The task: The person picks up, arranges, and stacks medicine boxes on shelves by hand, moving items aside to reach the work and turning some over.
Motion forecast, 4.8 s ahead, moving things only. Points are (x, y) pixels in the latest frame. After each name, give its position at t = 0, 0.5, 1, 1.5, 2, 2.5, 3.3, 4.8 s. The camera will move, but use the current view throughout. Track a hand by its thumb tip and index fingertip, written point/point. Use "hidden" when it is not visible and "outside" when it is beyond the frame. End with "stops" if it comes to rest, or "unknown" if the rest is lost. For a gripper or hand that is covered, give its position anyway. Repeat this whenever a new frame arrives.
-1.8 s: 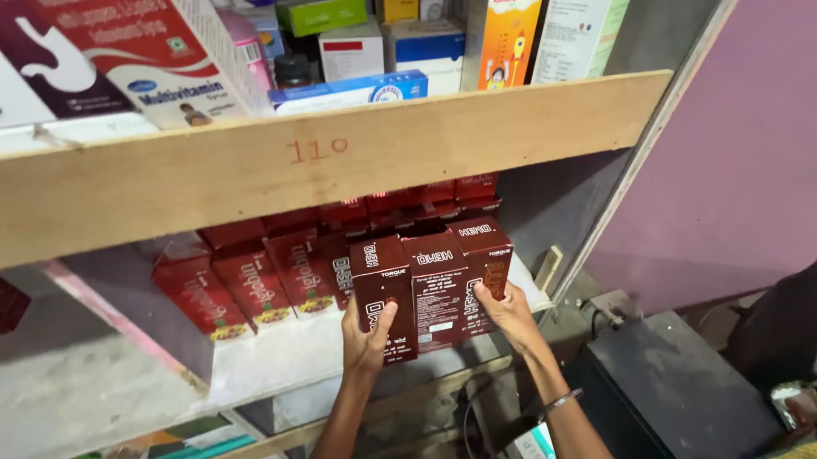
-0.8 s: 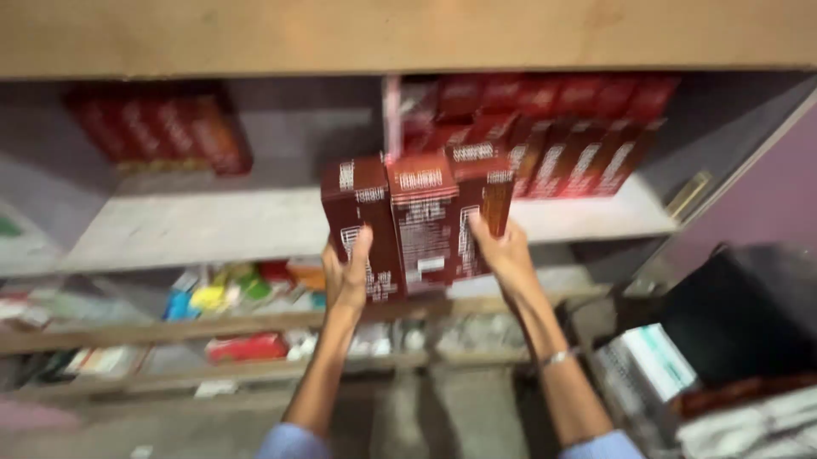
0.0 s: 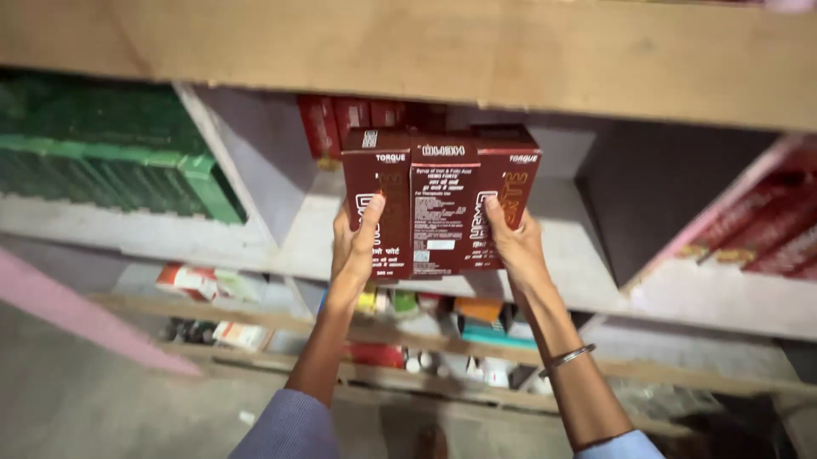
three maroon Hemo Forte boxes: (440, 204) (422, 187) (464, 224) (483, 212) (516, 216) hidden hidden (511, 170)
left hand: (377, 198)/(381, 185) (385, 145)/(382, 134) (440, 213)/(423, 192) (469, 185)/(440, 169) (496, 191)/(482, 171) (481, 212)/(484, 198) (483, 202)/(480, 192) outside
right hand: (491, 200)/(481, 203) (472, 158)/(469, 163) (490, 172)/(491, 174) (528, 179)/(530, 176) (556, 187)/(561, 181) (531, 187)/(540, 179) (520, 189)/(536, 177) outside

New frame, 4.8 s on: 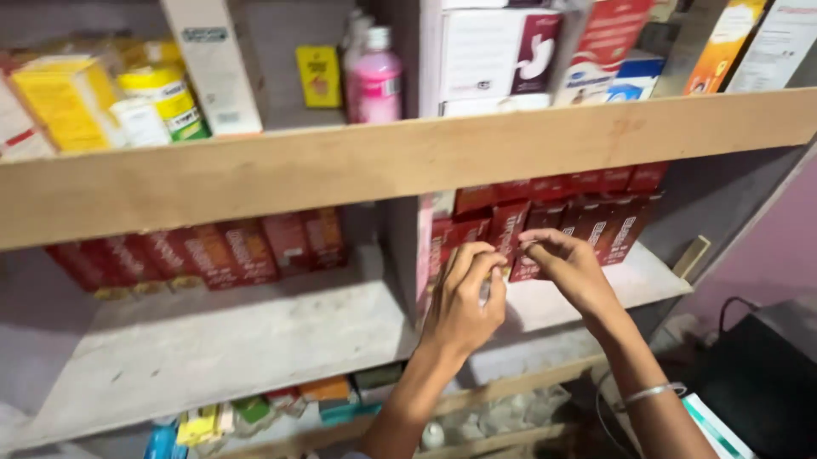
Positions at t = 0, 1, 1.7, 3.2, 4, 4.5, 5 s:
red Iglobin box: (439, 249) (439, 249) (439, 249) (371, 297) (374, 256) (376, 232) (376, 232)
left hand: (497, 272)/(500, 261) (475, 279)/(459, 225) (465, 268)/(469, 233) (369, 327)/(361, 255) (358, 233)/(348, 214) (391, 262)/(372, 246) (505, 258)/(459, 238)
right hand: (529, 243)/(520, 237) (511, 255)/(526, 203) (503, 256)/(526, 219) (349, 331)/(354, 294) (354, 248)/(364, 238) (396, 325)/(387, 313) (551, 253)/(566, 228)

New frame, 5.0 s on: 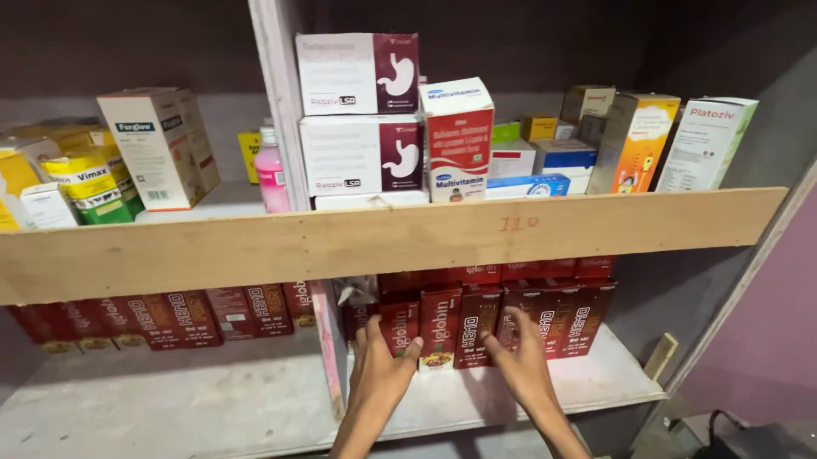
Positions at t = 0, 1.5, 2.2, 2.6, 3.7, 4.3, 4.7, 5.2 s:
maroon Hemo Forte box: hidden hidden (416, 293) (411, 319) (400, 339) (346, 378) (330, 382) (328, 409)
red Iglobin box: hidden hidden hidden hidden hidden (430, 268) (424, 316) (416, 422)
left hand: (419, 341)/(379, 314) (433, 290)/(419, 259) (409, 321)/(411, 275) (408, 364)/(414, 307) (397, 391)/(409, 332) (339, 458)/(350, 395) outside/(330, 398) outside/(325, 419)
right hand: (484, 335)/(507, 308) (475, 284)/(481, 259) (466, 300)/(470, 252) (431, 271)/(439, 239) (451, 247)/(454, 241) (416, 274)/(439, 240) (420, 334)/(440, 302) (413, 423)/(434, 394)

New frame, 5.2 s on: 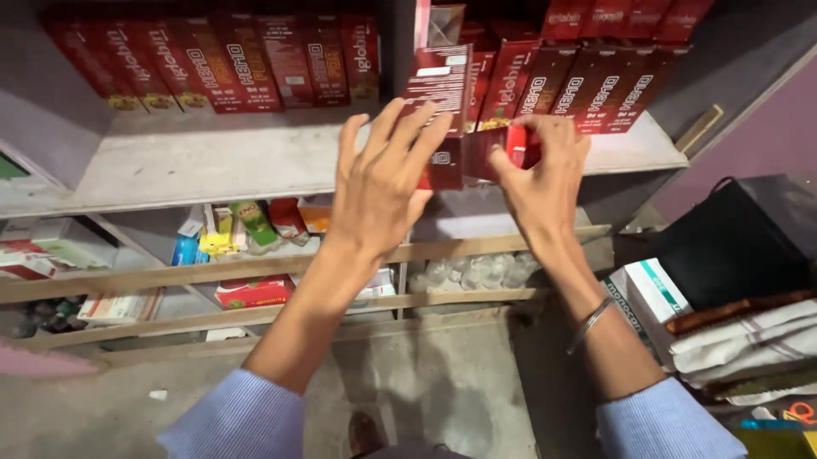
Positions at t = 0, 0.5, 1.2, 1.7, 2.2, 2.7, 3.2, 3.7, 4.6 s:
maroon Hemo Forte box: (437, 115) (329, 193) (178, 111) (193, 92) (210, 96) (135, 87) (60, 107) (56, 103) (49, 97)
red Iglobin box: (500, 149) (401, 210) (225, 99) (254, 108) (331, 116) (212, 107) (123, 110) (138, 92) (106, 91)
left hand: (421, 190)/(441, 114) (340, 257)/(330, 189) (212, 153)/(204, 96) (217, 101)/(197, 45) (227, 106)/(215, 62) (145, 83)/(134, 48) (78, 102)/(77, 71) (101, 65)/(82, 32) (416, 136)/(412, 105)
right hand: (498, 149)/(520, 123) (397, 213)/(409, 185) (226, 110)/(248, 89) (266, 110)/(272, 69) (347, 110)/(349, 85) (224, 95)/(232, 82) (157, 136)/(163, 105) (164, 124)/(179, 112) (485, 130)/(475, 117)

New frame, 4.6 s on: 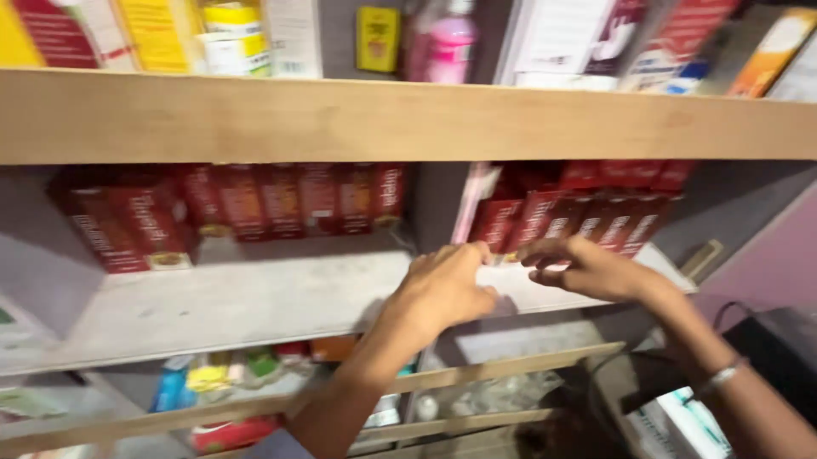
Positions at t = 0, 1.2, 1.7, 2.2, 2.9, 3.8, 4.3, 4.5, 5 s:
red Iglobin box: (494, 226) (515, 248) (521, 251) (522, 255) (415, 292) (214, 244) (202, 242) (205, 238) (193, 241)
red Iglobin box: (531, 221) (561, 240) (560, 250) (572, 264) (485, 299) (270, 243) (262, 237) (257, 236) (241, 234)
left hand: (491, 296)/(479, 263) (502, 265)/(502, 216) (510, 274)/(517, 221) (508, 269)/(511, 209) (412, 316)/(405, 234) (199, 202)/(190, 166) (216, 219)/(205, 198) (228, 219)/(204, 190) (440, 218)/(424, 218)
right hand: (538, 278)/(522, 261) (555, 265)/(560, 209) (562, 272)/(552, 215) (569, 284)/(563, 225) (476, 314)/(458, 229) (274, 252)/(294, 221) (288, 264)/(292, 263) (283, 262)/(285, 249) (435, 243)/(419, 222)

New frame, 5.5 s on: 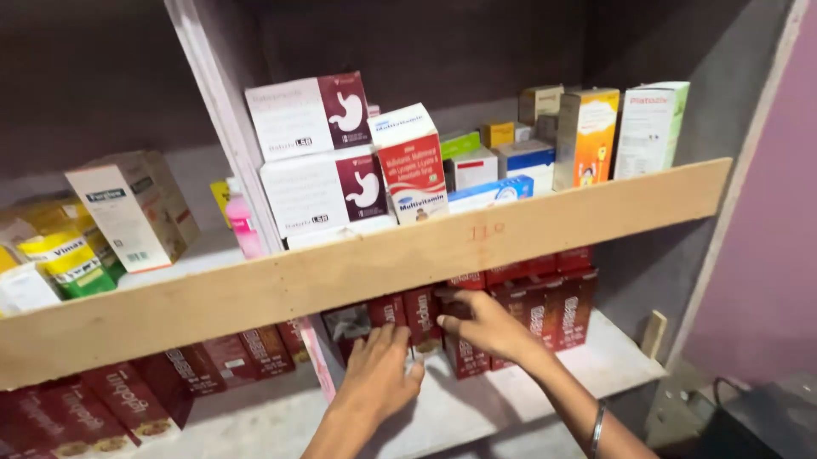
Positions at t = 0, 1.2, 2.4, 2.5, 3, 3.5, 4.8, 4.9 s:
maroon Hemo Forte box: (387, 312) (362, 322) outside outside (66, 439) (155, 429) (153, 390) (174, 389)
red Iglobin box: hidden hidden outside outside outside (223, 412) (206, 374) (202, 375)
left hand: (418, 364)/(405, 337) (378, 371)/(374, 313) outside outside outside/(97, 449) outside/(191, 437) (179, 401)/(160, 385) (187, 414)/(166, 416)
right hand: (441, 320)/(437, 294) (429, 291)/(445, 250) outside outside outside outside/(243, 425) (187, 386)/(239, 333) (180, 384)/(235, 335)

